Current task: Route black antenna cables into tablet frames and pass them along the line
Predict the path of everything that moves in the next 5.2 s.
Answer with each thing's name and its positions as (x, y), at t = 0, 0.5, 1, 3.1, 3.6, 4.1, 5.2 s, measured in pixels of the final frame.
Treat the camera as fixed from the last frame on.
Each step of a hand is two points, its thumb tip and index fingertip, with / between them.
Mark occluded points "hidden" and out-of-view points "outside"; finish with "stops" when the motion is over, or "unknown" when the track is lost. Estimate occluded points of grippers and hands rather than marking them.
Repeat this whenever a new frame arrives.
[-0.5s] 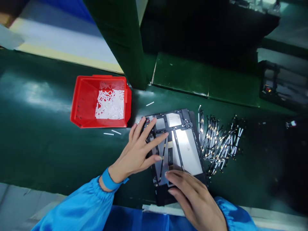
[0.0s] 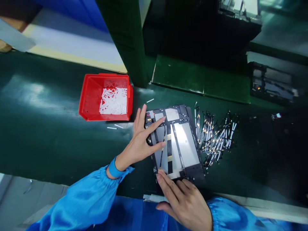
black tablet frame with silver panels: (173, 146) (173, 152) (220, 131) hidden hidden hidden hidden
black tablet frame with silver panels: hidden hidden outside outside outside (267, 195) (174, 166)
left hand: (162, 140)/(164, 119) (162, 161)/(145, 142) (169, 168)/(156, 139) outside/(288, 151) unknown
right hand: (156, 209)/(157, 177) (195, 166)/(200, 150) (267, 148)/(259, 127) unknown

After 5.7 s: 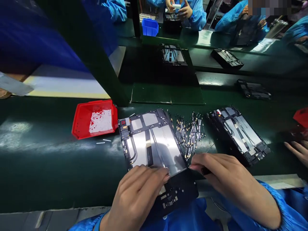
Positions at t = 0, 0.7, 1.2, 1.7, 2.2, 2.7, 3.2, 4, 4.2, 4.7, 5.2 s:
black tablet frame with silver panels: (155, 157) (155, 157) (155, 157) (155, 157) (157, 157) (159, 158) (160, 157) (162, 160) stops
thin black antenna cable: (181, 171) (166, 179) (152, 208) (165, 177) (157, 164) (154, 156) (142, 159) (132, 216) (127, 228) (130, 210) (119, 230)
left hand: (159, 179)/(170, 171) (150, 198)/(161, 188) (151, 209)/(156, 214) (130, 229)/(137, 199) (121, 209)/(131, 217) (135, 190)/(131, 191) (132, 191)/(132, 195) (129, 202)/(133, 197) (133, 221)/(134, 215) (131, 210)/(134, 198) (130, 208)/(132, 209)
right hand: (198, 168)/(192, 169) (183, 178)/(175, 177) (147, 207)/(148, 206) (154, 188)/(152, 193) (146, 190)/(140, 193) (145, 185)/(141, 189) (142, 189)/(137, 192) (135, 199)/(136, 196) (133, 198)/(134, 201) (127, 229)/outside (89, 118)/(86, 120)

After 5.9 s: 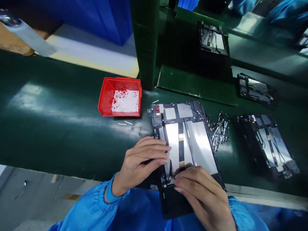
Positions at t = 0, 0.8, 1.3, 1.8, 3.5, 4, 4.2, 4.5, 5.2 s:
thin black antenna cable: (170, 166) (169, 167) (172, 162) (171, 159) (172, 149) (173, 147) (174, 149) (172, 152) (173, 152)
left hand: (167, 160)/(169, 158) (164, 161)/(168, 159) (179, 146)/(181, 144) (178, 145)/(180, 145) (172, 172)/(174, 148) (169, 166)/(175, 141) (171, 152)/(177, 133) (170, 144)/(179, 129) (165, 125)/(147, 102)

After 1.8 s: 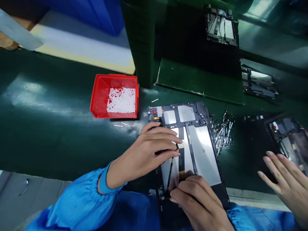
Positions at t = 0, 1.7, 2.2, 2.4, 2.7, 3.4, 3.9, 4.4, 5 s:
black tablet frame with silver panels: (187, 160) (187, 160) (187, 160) (187, 160) (187, 160) (187, 164) (185, 165) (211, 84) (232, 19)
thin black antenna cable: (171, 168) (172, 157) (173, 156) (174, 158) (173, 161) (173, 161) (173, 161) (173, 161) hidden
left hand: (179, 154)/(181, 154) (171, 188)/(175, 156) (168, 184)/(176, 148) (171, 165)/(178, 139) (170, 151)/(180, 135) (165, 131)/(143, 105) (150, 174)/(145, 149) unknown

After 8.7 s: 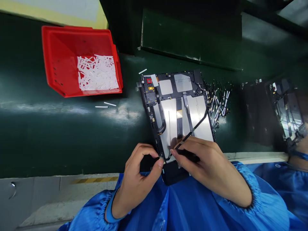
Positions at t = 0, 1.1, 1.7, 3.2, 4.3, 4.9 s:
black tablet frame with silver panels: (177, 123) (180, 124) (182, 129) stops
thin black antenna cable: (193, 131) (164, 132) (166, 162) (165, 203) (169, 145) (167, 143)
left hand: (158, 158)/(158, 158) (155, 159)/(155, 159) (159, 156)/(157, 159) (165, 173)/(176, 175) (163, 139)/(164, 138) (162, 138)/(163, 138)
right hand: (177, 156)/(172, 158) (172, 157)/(167, 163) (172, 167)/(162, 164) unknown

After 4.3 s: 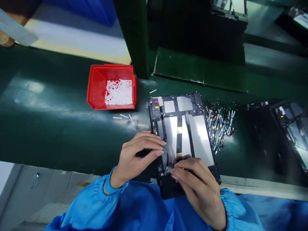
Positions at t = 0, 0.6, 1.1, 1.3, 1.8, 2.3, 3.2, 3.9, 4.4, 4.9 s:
black tablet frame with silver panels: (183, 142) (183, 142) (183, 142) (183, 142) (183, 142) (183, 142) (183, 142) (183, 145) (180, 152) outside
thin black antenna cable: (167, 157) (166, 156) (169, 152) (169, 150) (169, 148) (170, 144) (171, 141) (170, 145) (170, 145) hidden
left hand: (162, 151)/(163, 150) (162, 150)/(162, 150) (174, 139)/(176, 138) (175, 135)/(176, 135) (175, 134)/(175, 136) (173, 134)/(175, 136) (168, 142)/(175, 124) (167, 134)/(159, 109) (149, 159)/(146, 137) (154, 124)/(157, 108)
right hand: (179, 172)/(170, 172) (176, 172)/(168, 172) (175, 174)/(168, 173) (174, 175)/(167, 174) (174, 171)/(168, 172) (179, 168)/(168, 170) (185, 176)/(177, 161) (174, 224)/(175, 170) (210, 177)/(212, 153) outside

